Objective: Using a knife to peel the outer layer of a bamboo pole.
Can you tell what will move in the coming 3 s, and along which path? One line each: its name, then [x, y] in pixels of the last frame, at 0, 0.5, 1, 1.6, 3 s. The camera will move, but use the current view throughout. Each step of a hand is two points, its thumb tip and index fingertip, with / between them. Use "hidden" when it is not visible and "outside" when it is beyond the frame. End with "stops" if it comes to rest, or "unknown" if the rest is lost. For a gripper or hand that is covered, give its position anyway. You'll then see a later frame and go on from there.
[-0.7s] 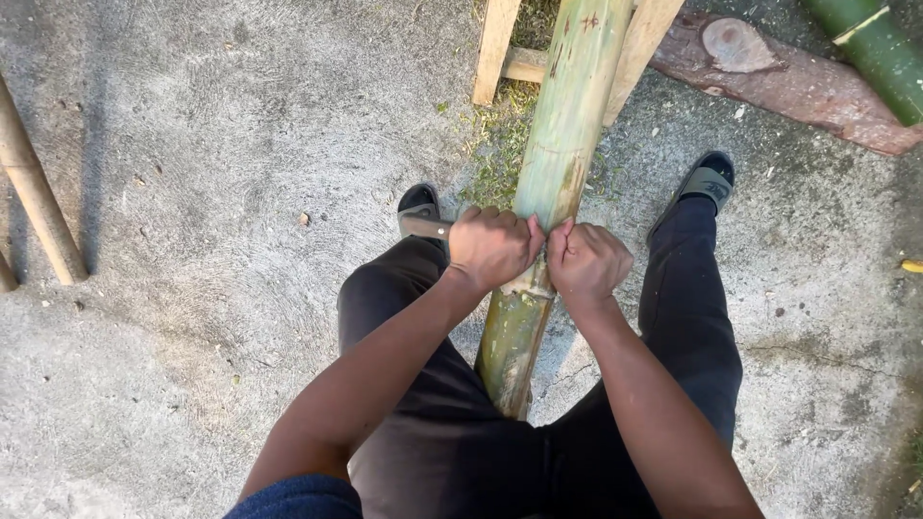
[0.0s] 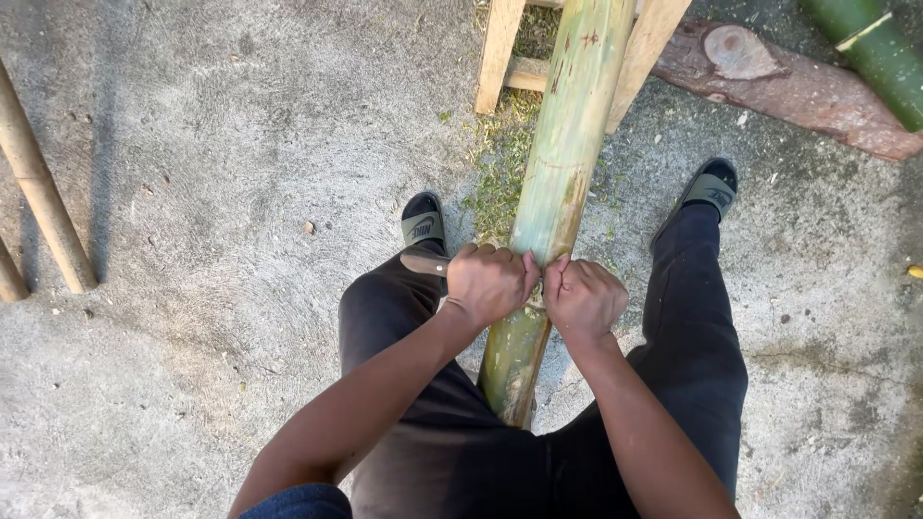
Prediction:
wooden-handled knife: [512, 275] [537, 151] [532, 186] [533, 173] [531, 229]
left hand: [531, 254]/[509, 279] [564, 126]/[537, 159] [559, 152]/[531, 182] [558, 154]/[532, 183] [553, 216]/[526, 238]
right hand: [561, 255]/[563, 283] [595, 130]/[593, 162] [591, 150]/[590, 180] [589, 153]/[591, 182] [582, 215]/[582, 243]

